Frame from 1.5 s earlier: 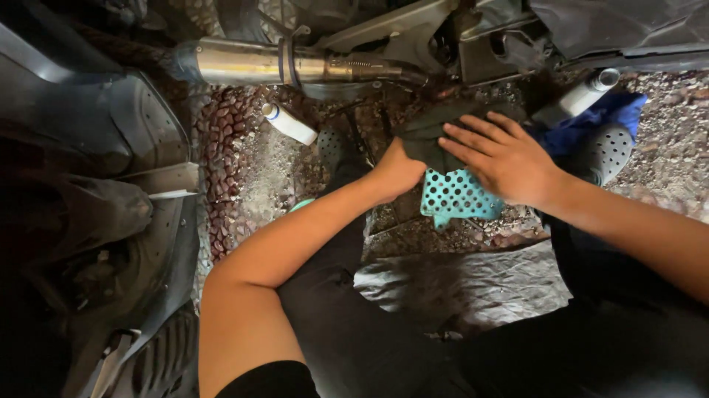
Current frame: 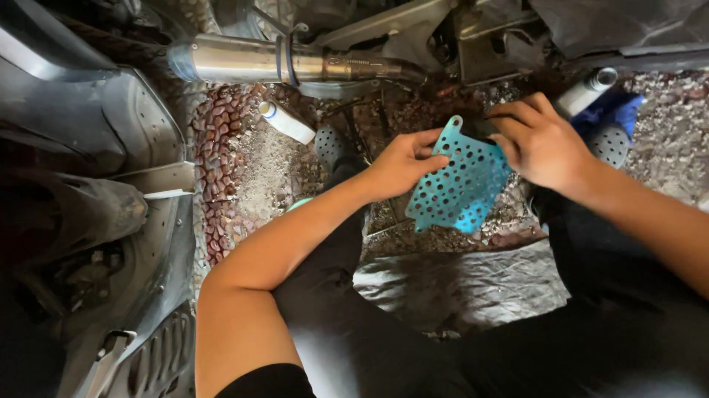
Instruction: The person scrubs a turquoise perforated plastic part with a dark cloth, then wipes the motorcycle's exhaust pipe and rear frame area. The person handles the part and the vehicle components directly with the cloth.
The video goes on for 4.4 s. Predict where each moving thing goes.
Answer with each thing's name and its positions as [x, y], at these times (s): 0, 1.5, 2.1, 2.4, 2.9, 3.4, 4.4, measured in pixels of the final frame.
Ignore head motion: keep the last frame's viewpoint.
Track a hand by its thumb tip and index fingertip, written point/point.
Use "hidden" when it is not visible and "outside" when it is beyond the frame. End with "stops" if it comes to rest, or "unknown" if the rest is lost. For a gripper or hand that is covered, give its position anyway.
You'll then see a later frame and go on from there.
turquoise perforated plate: [460, 179] [449, 108] [458, 91] [462, 86] [459, 87] [466, 89] [415, 77]
dark green cloth: [485, 125] [474, 139] [492, 127] [489, 122] [497, 115] [501, 112] [527, 130]
left hand: [446, 162]/[457, 134] [412, 110]/[412, 105] [412, 101]/[413, 99] [416, 106]/[416, 102] [418, 110]/[416, 113] [422, 116]/[423, 118] [403, 117]/[401, 100]
right hand: [499, 141]/[489, 125] [431, 193]/[424, 161] [461, 179]/[436, 155] [455, 181]/[421, 132] [479, 150]/[468, 140] [491, 154]/[467, 135] [546, 87]/[542, 77]

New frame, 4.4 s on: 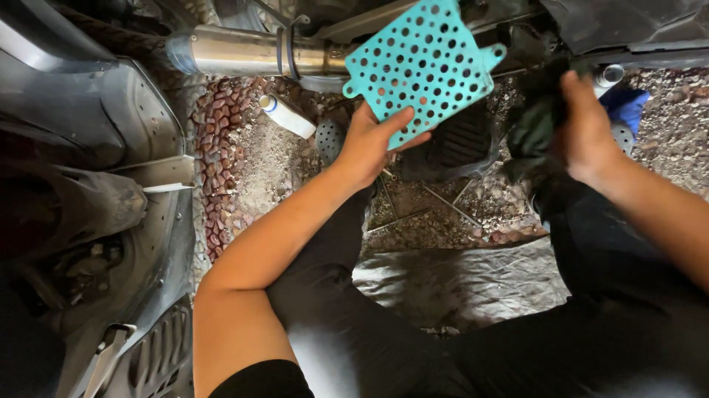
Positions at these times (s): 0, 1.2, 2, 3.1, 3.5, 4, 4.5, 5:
turquoise perforated plate: [421, 69] [434, 85] [433, 97] [436, 106] [442, 105] [450, 106] [449, 110] [447, 126]
dark green cloth: [536, 124] [506, 113] [511, 125] [511, 128] [502, 143] [514, 147] [515, 130] [533, 121]
left hand: [408, 111]/[406, 92] [435, 133]/[438, 120] [420, 138]/[424, 123] [421, 142]/[427, 126] [429, 145]/[433, 131] [441, 145]/[446, 130] [442, 150]/[447, 136] [425, 161]/[434, 150]
right hand: [558, 80]/[554, 68] [526, 92]/[526, 104] [502, 125]/[500, 127] [522, 109]/[502, 103] [501, 118]/[499, 119] [559, 75]/[527, 89] [513, 105]/[503, 107] [574, 72]/[556, 98]

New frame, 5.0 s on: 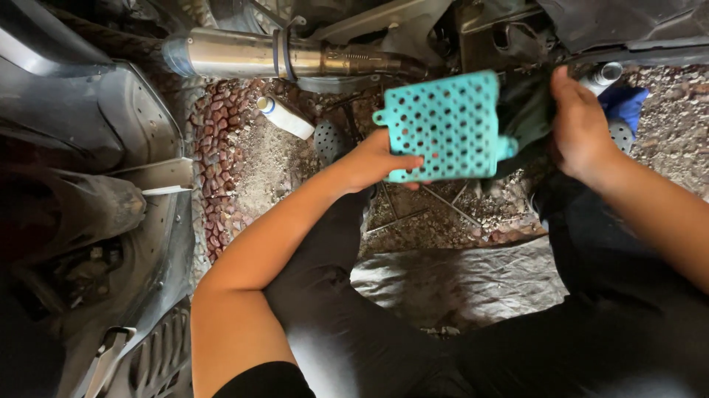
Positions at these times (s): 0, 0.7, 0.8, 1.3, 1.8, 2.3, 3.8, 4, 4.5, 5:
turquoise perforated plate: [443, 127] [469, 144] [469, 139] [460, 151] [435, 126] [445, 142] [450, 118] [416, 138] [404, 142] [409, 168]
dark green cloth: [527, 122] [523, 97] [526, 97] [520, 120] [501, 146] [471, 207] [468, 193] stops
left hand: [421, 162]/[430, 151] [453, 174]/[459, 162] [448, 160]/[452, 150] [438, 173]/[444, 160] [421, 150]/[423, 139] [425, 163]/[428, 151] [400, 136]/[403, 128] [378, 137]/[378, 135] [377, 126]/[384, 116] [380, 159]/[378, 154]
right hand: [567, 73]/[550, 99] [514, 103]/[510, 121] [519, 101]/[511, 116] [506, 114]/[503, 122] [521, 114]/[525, 105] [475, 178]/[480, 152] [496, 151]/[490, 153] [480, 173]/[472, 177] [499, 185]/[496, 185] [497, 187]/[496, 187]

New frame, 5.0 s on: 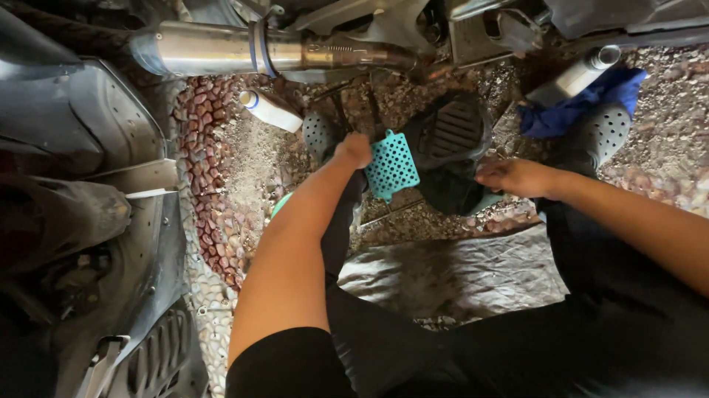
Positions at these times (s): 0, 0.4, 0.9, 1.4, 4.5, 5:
dark T-handle wrench: [374, 106] [374, 106] [368, 114] [368, 128] [469, 84] [464, 69]
left hand: [363, 152]/[361, 146] [392, 138]/[392, 134] [372, 130]/[363, 127] [388, 146]/[382, 134] unknown
right hand: [481, 182]/[480, 180] [493, 178]/[489, 176] [464, 181]/[462, 178] [468, 176]/[467, 168] [473, 88]/[477, 82] [461, 100]/[466, 86]

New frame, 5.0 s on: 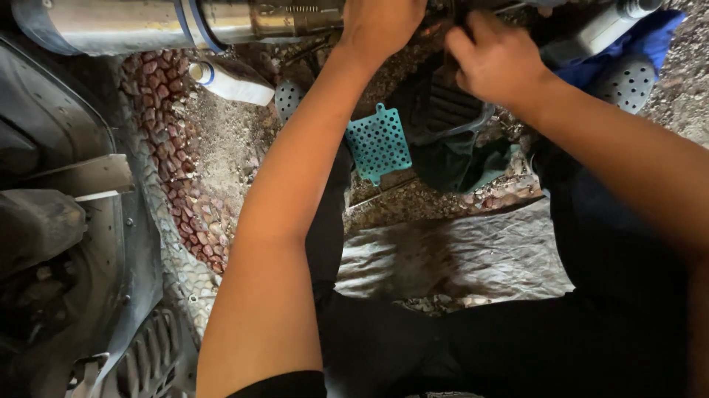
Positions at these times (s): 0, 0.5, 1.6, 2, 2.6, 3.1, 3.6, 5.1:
dark T-handle wrench: [471, 28] [467, 41] [462, 65] [463, 55] [468, 46] [485, 43] [489, 59] [499, 49]
right hand: [463, 63]/[469, 47] [449, 92]/[452, 76] [450, 94]/[460, 89] [456, 88]/[462, 78] [463, 81]/[475, 70] [478, 81]/[495, 68] [493, 99]/[492, 83] [498, 64]/[508, 55]

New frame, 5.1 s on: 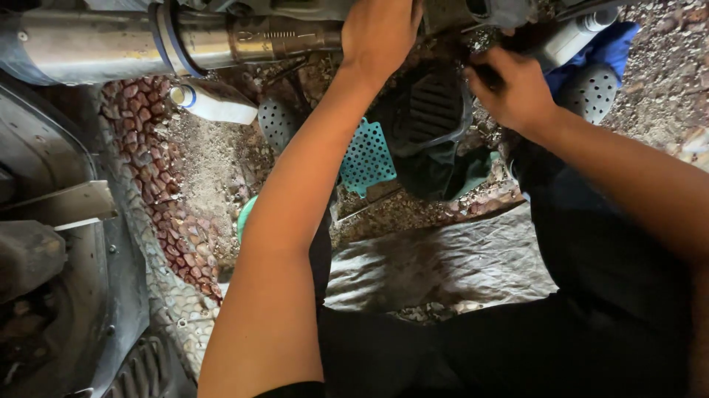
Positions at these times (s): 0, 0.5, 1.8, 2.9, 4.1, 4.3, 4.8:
dark T-handle wrench: [474, 55] [466, 63] [473, 39] [451, 45] [458, 37] [454, 35] [450, 36]
left hand: [418, 2]/outside [416, 5]/[405, 0] [422, 80]/[428, 40] [410, 76]/[413, 43] [421, 91]/[406, 48] [423, 91]/[399, 44] [422, 91]/[404, 42]
right hand: [474, 70]/[483, 61] [458, 91]/[469, 78] [497, 83]/[506, 75] [456, 86]/[457, 72] [496, 63]/[501, 54] [491, 70]/[496, 61] [500, 80]/[505, 51]

